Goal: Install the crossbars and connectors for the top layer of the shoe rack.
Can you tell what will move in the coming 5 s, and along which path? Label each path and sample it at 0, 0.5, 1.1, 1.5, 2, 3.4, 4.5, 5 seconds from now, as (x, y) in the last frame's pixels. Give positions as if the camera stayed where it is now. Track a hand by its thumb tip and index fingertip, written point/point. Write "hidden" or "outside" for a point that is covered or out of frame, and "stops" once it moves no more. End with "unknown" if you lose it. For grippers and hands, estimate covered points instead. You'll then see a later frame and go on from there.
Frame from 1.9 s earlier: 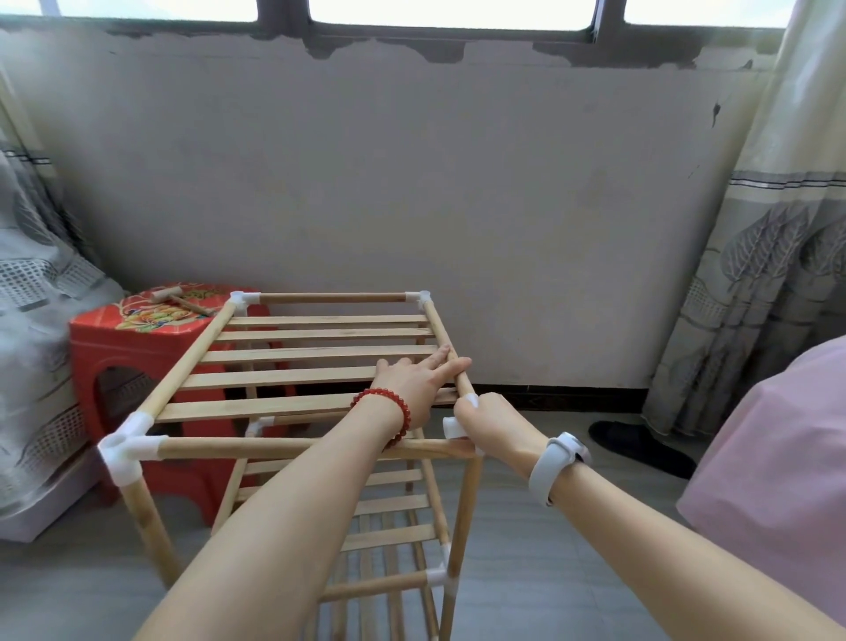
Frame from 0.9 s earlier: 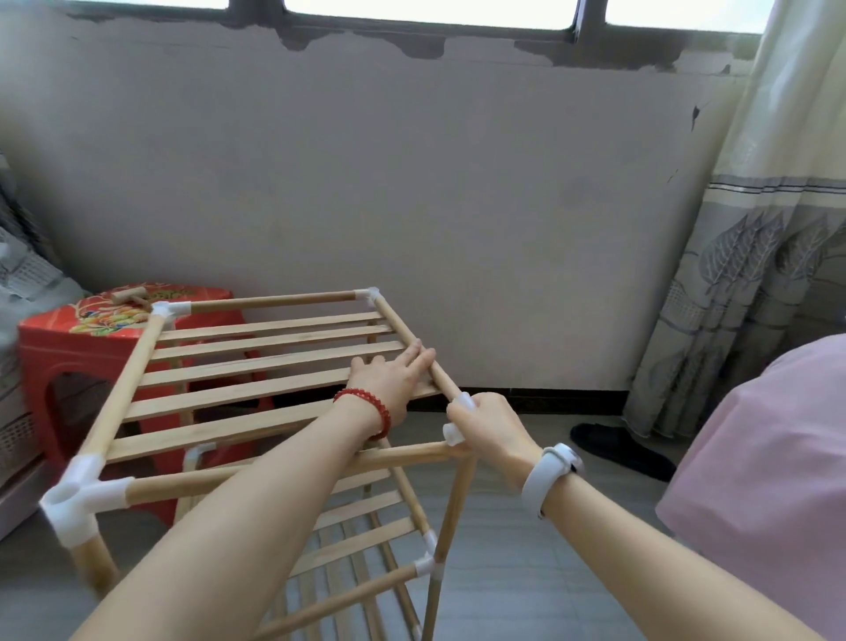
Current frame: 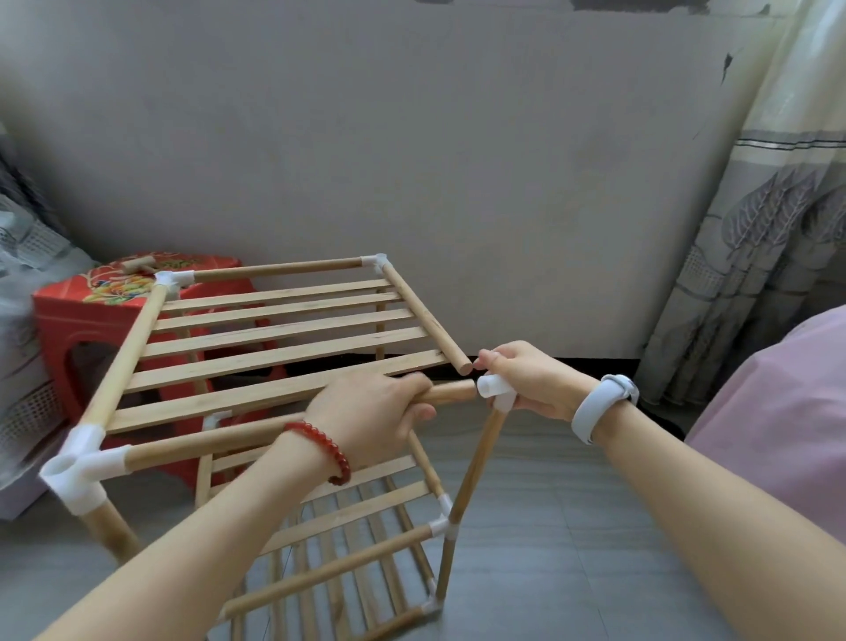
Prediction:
wooden slatted shoe rack: (304, 436) (298, 436) (300, 437) (298, 440) (290, 445) (263, 479) (306, 466) (316, 458)
left hand: (438, 395)/(435, 386) (434, 397)/(435, 385) (433, 393)/(434, 381) (437, 402)/(438, 391) (412, 391)/(387, 431) (238, 446)/(264, 460) (150, 443)/(177, 425) (172, 436)/(197, 415)
right hand: (475, 348)/(461, 369) (475, 344)/(462, 364) (473, 343)/(463, 364) (459, 347)/(454, 357) (455, 301)/(426, 306) (302, 451)/(294, 428) (247, 443)/(224, 431) (245, 452)/(238, 448)

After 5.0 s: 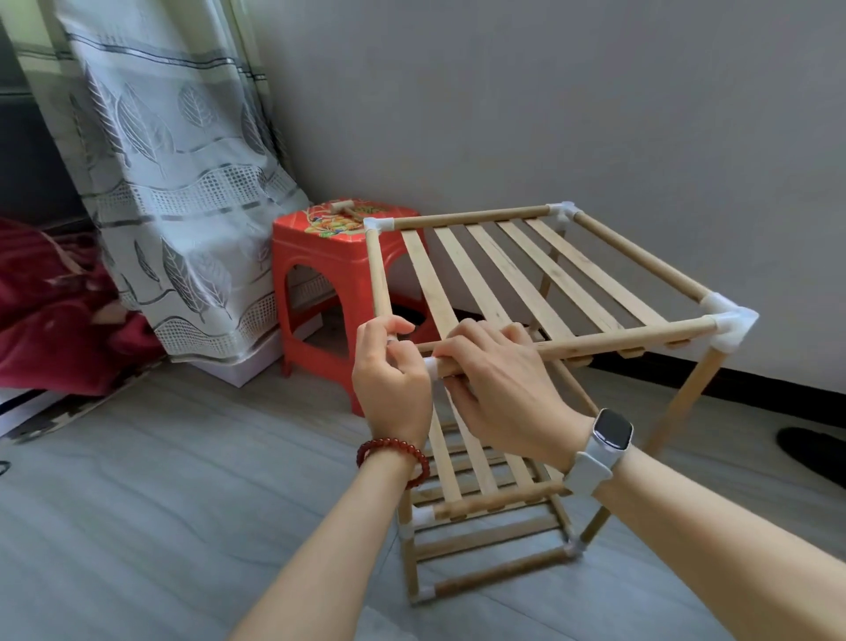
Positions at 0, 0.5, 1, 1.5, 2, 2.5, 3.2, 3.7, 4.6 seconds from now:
wooden slatted shoe rack: (509, 397) (505, 396) (500, 389) (501, 394) (508, 390) (505, 388) (569, 393) (609, 416) (579, 438)
left hand: (393, 342)/(413, 330) (393, 331)/(391, 294) (397, 329)/(391, 283) (409, 317)/(391, 313) (400, 323)/(407, 324) (391, 313)/(402, 320) (632, 214)/(606, 231) (684, 355)/(680, 363) (720, 475)/(724, 464)
right hand: (449, 372)/(438, 368) (508, 300)/(518, 333) (517, 282)/(514, 325) (517, 300)/(523, 331) (529, 337)/(538, 320) (516, 327)/(520, 318) (719, 300)/(703, 295) outside (773, 586)/(768, 593)

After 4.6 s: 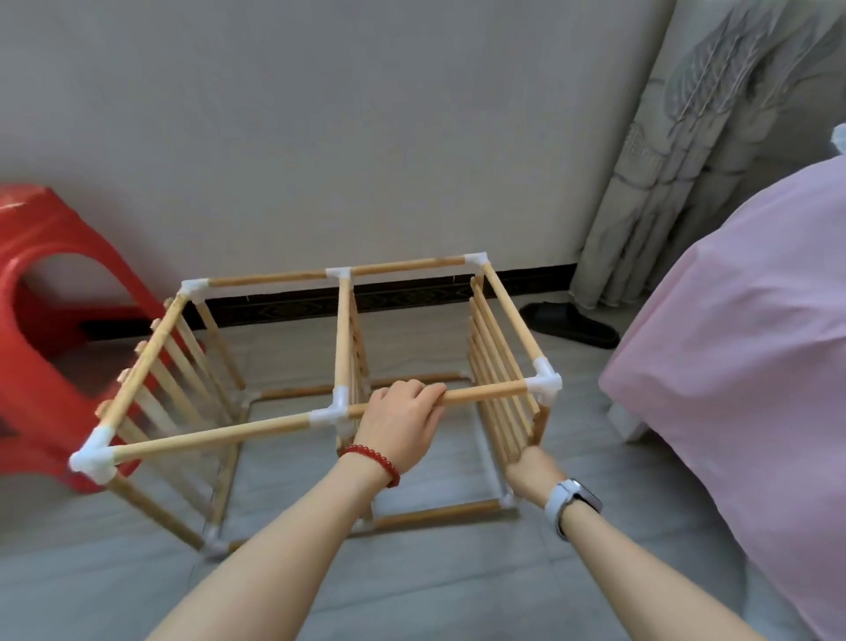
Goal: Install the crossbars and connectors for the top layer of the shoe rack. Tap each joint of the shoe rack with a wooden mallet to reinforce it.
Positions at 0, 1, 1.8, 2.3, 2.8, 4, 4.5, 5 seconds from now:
wooden slatted shoe rack: (346, 403) (387, 384) stops
left hand: (442, 402)/(447, 386) outside outside outside outside outside outside outside
right hand: (512, 467)/(513, 471) outside outside/(8, 221) (42, 298)/(67, 322) outside outside (1, 561)/outside (24, 415)/(40, 431)

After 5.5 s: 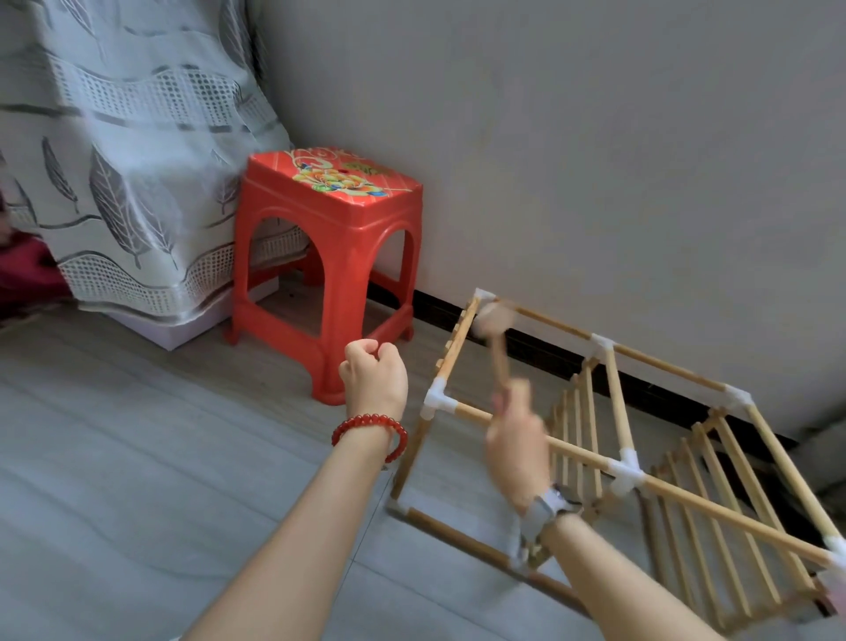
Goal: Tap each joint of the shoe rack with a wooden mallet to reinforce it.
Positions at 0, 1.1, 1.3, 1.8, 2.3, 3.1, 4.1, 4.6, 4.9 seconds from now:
wooden mallet handle: (501, 370) (528, 263) (537, 238) (522, 260) (549, 234) (639, 354) (646, 353) (689, 314) (652, 320)
wooden mallet head: (493, 321) (508, 236) (539, 197) (515, 226) (557, 192) (622, 326) (637, 321) (688, 272) (636, 286)
left hand: (378, 348)/(373, 340) (473, 338)/(468, 302) (459, 345)/(464, 305) (470, 343)/(468, 304) (473, 342)/(468, 305) (625, 397)/(619, 370) stops
right hand: (494, 394)/(495, 396) (534, 264)/(528, 282) (531, 258)/(526, 267) (523, 275)/(520, 283) (534, 264)/(534, 269) (651, 357)/(647, 371) (656, 359)/(652, 371) (691, 332)/(681, 343) (664, 334)/(659, 346)

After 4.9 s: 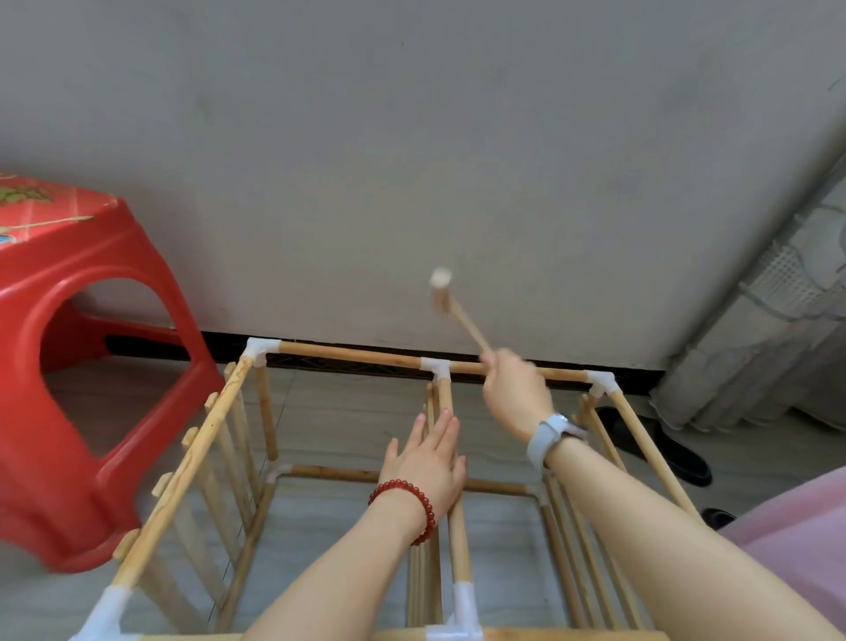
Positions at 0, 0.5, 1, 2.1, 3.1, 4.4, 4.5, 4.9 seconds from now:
wooden mallet handle: (473, 332) (528, 310) (514, 420) outside outside outside outside outside
wooden mallet head: (442, 291) (532, 237) (473, 361) (560, 441) (644, 406) outside outside outside
left hand: (458, 448)/(455, 411) (458, 448)/(454, 411) (447, 494)/(443, 466) outside/(399, 605) outside/(400, 605) outside outside outside
right hand: (489, 350)/(491, 364) (507, 352)/(506, 366) (532, 435)/(519, 452) outside outside outside outside outside

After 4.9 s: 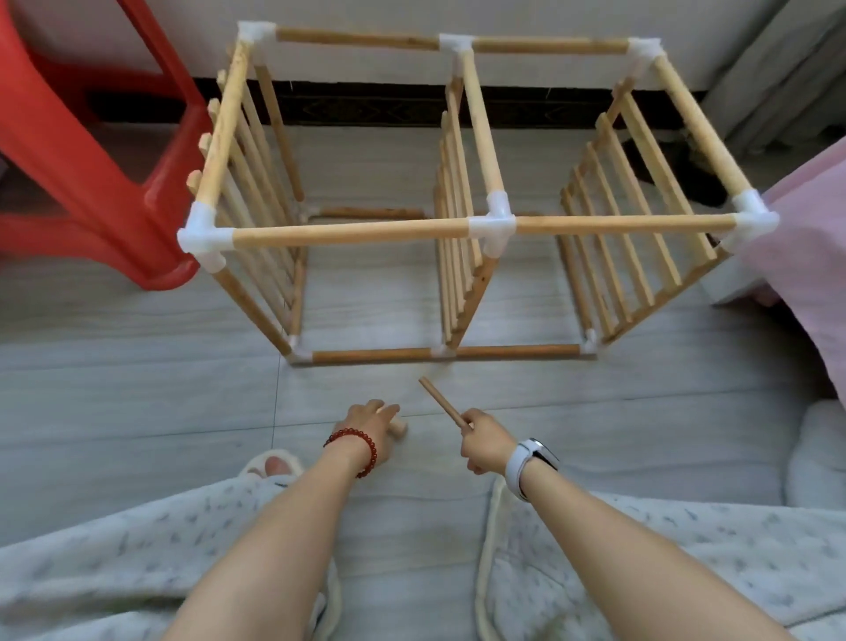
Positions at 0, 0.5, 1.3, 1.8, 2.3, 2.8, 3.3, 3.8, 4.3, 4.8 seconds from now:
wooden mallet handle: (448, 407) (465, 398) (493, 221) (486, 209) (508, 200) (484, 221) (468, 241) (483, 226) (717, 113) (563, 233)
wooden mallet head: (395, 428) (406, 407) (412, 213) (408, 157) (444, 161) (426, 164) (510, 118) (618, 58) outside (532, 174)
left hand: (377, 433)/(398, 402) (405, 407)/(401, 417) (452, 239)/(447, 219) (392, 74)/(419, 165) (458, 135)/(457, 128) (434, 142)/(428, 146) (412, 136)/(418, 196) (418, 115)/(449, 153) (445, 229)/(442, 196) (430, 226)/(434, 219)
right hand: (469, 432)/(456, 430) (477, 405)/(476, 418) (534, 235)/(514, 233) (519, 233)/(492, 227) (552, 213)/(529, 212) (521, 234)/(501, 238) (498, 248)/(495, 249) (502, 235)/(470, 233) (653, 168)/(639, 158) (565, 262)/(561, 266)

